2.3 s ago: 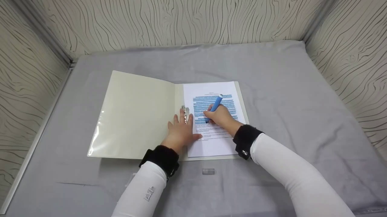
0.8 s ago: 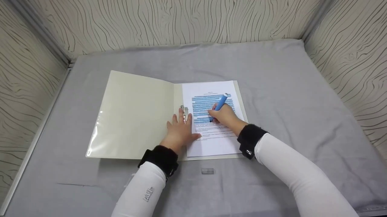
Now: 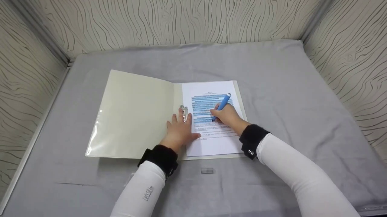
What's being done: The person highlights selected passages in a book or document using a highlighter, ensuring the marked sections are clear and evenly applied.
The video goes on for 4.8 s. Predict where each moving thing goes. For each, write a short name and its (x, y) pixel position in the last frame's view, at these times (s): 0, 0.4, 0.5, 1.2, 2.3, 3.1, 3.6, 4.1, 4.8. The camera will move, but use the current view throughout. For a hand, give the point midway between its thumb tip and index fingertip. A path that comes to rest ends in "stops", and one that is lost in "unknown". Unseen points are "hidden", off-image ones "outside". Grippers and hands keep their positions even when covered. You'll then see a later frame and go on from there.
blue highlighter pen: (221, 106) (223, 106) (223, 106) (225, 106) (229, 106) (231, 106) (232, 106) (233, 106) (236, 106)
right hand: (218, 118) (219, 117) (219, 117) (221, 117) (225, 117) (227, 117) (229, 117) (229, 117) (232, 117)

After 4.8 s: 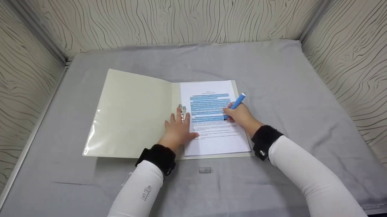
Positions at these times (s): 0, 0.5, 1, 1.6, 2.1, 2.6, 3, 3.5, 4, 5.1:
blue highlighter pen: (235, 105) (236, 106) (238, 106) (240, 106) (242, 106) (244, 105) (245, 106) (243, 105) (219, 107) (199, 110)
right hand: (230, 116) (232, 116) (233, 116) (236, 116) (237, 116) (240, 116) (241, 116) (240, 116) (216, 117) (195, 121)

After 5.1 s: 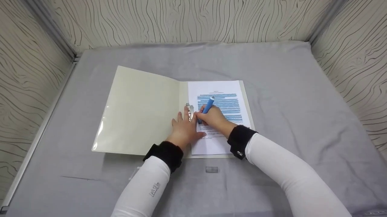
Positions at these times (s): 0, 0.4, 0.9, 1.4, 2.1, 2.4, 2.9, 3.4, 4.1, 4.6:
blue highlighter pen: (206, 109) (207, 109) (209, 109) (211, 108) (214, 108) (217, 108) (219, 108) (221, 108) (224, 108) (226, 108)
right hand: (202, 121) (203, 120) (205, 121) (208, 120) (211, 120) (213, 120) (216, 120) (218, 120) (221, 120) (223, 120)

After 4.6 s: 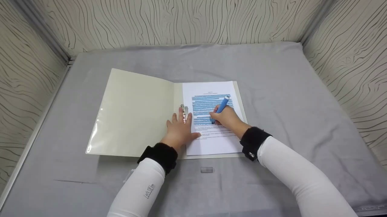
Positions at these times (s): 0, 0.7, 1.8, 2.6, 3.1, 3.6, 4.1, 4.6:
blue highlighter pen: (220, 108) (222, 108) (225, 109) (227, 108) (228, 108) (230, 108) (231, 109) (233, 108)
right hand: (217, 120) (218, 120) (221, 120) (223, 120) (225, 120) (226, 120) stops

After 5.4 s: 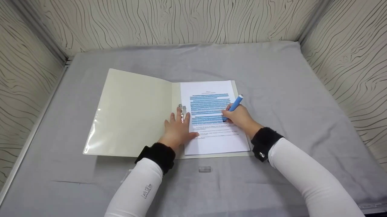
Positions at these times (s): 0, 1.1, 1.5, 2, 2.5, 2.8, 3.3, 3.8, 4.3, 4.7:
blue highlighter pen: (233, 107) (236, 107) (237, 107) (239, 108) (239, 107) (241, 107) (242, 108) (244, 107) (242, 107) (213, 109)
right hand: (229, 118) (233, 118) (233, 118) (234, 118) (235, 118) (236, 118) (237, 118) (240, 118) (238, 117) (209, 120)

